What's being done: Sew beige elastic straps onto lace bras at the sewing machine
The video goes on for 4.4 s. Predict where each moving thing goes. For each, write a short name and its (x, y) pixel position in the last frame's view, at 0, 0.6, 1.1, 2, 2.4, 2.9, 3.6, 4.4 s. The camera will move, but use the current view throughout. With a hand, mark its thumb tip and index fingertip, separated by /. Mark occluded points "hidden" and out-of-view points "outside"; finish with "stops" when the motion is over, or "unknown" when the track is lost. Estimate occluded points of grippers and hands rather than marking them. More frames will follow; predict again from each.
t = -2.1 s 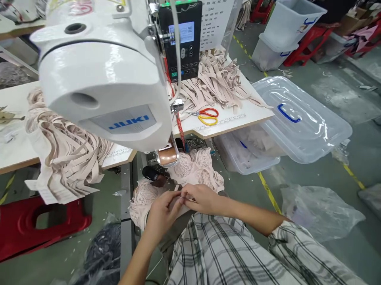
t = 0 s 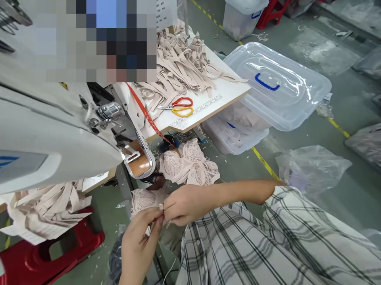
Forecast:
beige lace bra with straps: (164, 215) (168, 214) (159, 195) (163, 196) (165, 194) (156, 182) (150, 184) (163, 172)
left hand: (159, 217)/(163, 215) (164, 208)/(163, 214) (147, 197)/(155, 203) (144, 192)/(150, 192) (144, 188)/(153, 193) (128, 186)/(139, 175) (123, 187)/(136, 173) (132, 178)/(138, 169)
right hand: (170, 220)/(171, 220) (168, 212)/(171, 217) (157, 204)/(156, 211) (156, 185)/(158, 191) (154, 188)/(156, 192) (141, 164)/(144, 159) (144, 167)/(135, 167) unknown

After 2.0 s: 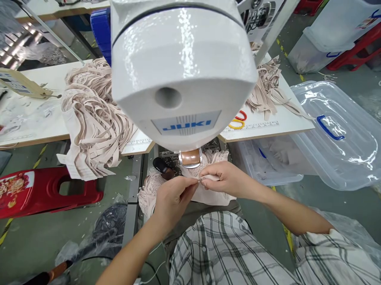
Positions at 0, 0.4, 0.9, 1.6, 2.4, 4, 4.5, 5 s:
beige lace bra with straps: (210, 194) (210, 193) (209, 179) (201, 177) (215, 172) (211, 171) (195, 195) (177, 201)
left hand: (194, 182)/(197, 185) (196, 179)/(195, 186) (178, 170)/(190, 164) (176, 168)/(189, 161) (186, 164)/(190, 158) (180, 165)/(187, 160) (177, 185)/(182, 194) (149, 185)/(151, 185)
right hand: (203, 181)/(202, 187) (202, 182)/(201, 186) (199, 155)/(211, 154) (200, 159)/(191, 156) unknown

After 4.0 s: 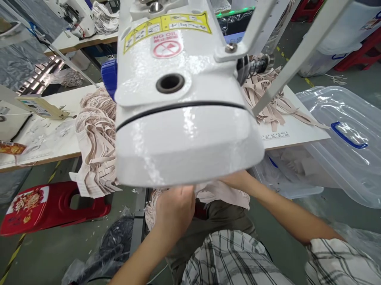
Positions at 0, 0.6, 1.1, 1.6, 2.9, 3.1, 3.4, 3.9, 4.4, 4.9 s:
beige lace bra with straps: (219, 194) (203, 224) (184, 226) (195, 225) (173, 237) (179, 242) (190, 232) (201, 226) (199, 225) (200, 221)
red and yellow scissors: hidden hidden hidden hidden hidden (218, 224) (201, 238) (212, 229) (211, 227) (224, 221)
left hand: (186, 187)/(193, 181) (183, 213)/(189, 221) (155, 207)/(157, 206) (179, 201)/(183, 203) (167, 211)/(169, 221) (166, 209)/(171, 217) (178, 207)/(182, 215) (188, 205)/(191, 212) (191, 202)/(192, 208) (181, 199)/(184, 201)
right hand: (202, 169)/(193, 159) (195, 229)/(201, 227) (163, 201)/(169, 199) (186, 205)/(182, 200) unknown

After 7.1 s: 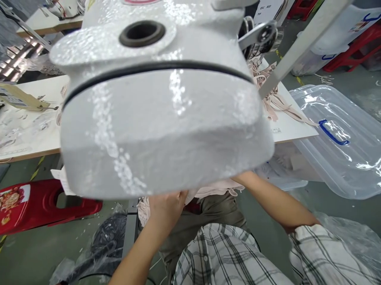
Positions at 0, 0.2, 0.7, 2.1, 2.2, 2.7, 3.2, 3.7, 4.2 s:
beige lace bra with straps: (211, 189) (211, 192) (209, 184) (214, 183) (213, 185) (211, 213) (209, 224) (207, 225) (209, 217)
left hand: (184, 180)/(185, 171) (185, 181)/(186, 170) (184, 179)/(184, 172) (186, 178)/(188, 172) (184, 178)/(187, 172) (185, 200)/(189, 195) (196, 215)/(199, 213) (200, 228)/(202, 238) (198, 231)/(201, 225)
right hand: (193, 149)/(193, 152) (193, 150)/(193, 152) (192, 150)/(191, 150) (206, 149)/(206, 152) (206, 152)/(206, 155) (213, 188)/(211, 188) (215, 239)/(215, 252) (230, 190)/(221, 184) (229, 193)/(224, 186)

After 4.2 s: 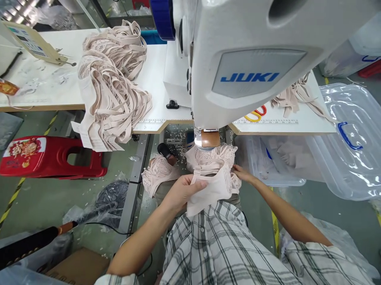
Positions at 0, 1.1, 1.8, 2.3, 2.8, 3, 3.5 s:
beige lace bra with straps: (211, 187) (236, 190) (222, 175) (233, 192) (229, 199) (227, 195) (218, 184)
red and yellow scissors: (255, 114) (257, 104) (252, 106) stops
left hand: (210, 183)/(209, 184) (241, 185)/(224, 189) (226, 174)/(222, 165) (226, 180)/(213, 188) (229, 173)/(219, 183) (222, 174)/(213, 183) (207, 172)/(199, 179)
right hand: (230, 174)/(227, 168) (263, 110)/(261, 108) (227, 167)/(229, 159) (265, 139)/(248, 141) (228, 162)/(215, 178) (227, 161)/(222, 166) (217, 170)/(212, 174)

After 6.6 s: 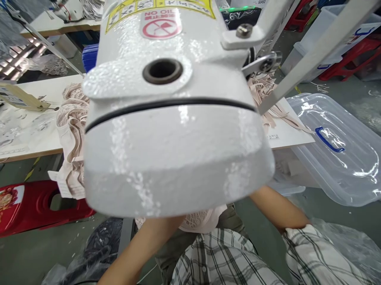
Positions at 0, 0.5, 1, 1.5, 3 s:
beige lace bra with straps: (199, 220) (208, 202) (210, 197) (210, 195) (218, 195)
left hand: (186, 187)/(190, 176) (187, 186)/(192, 181) (183, 188)/(187, 183) (183, 191)/(186, 182) (202, 190)/(203, 173)

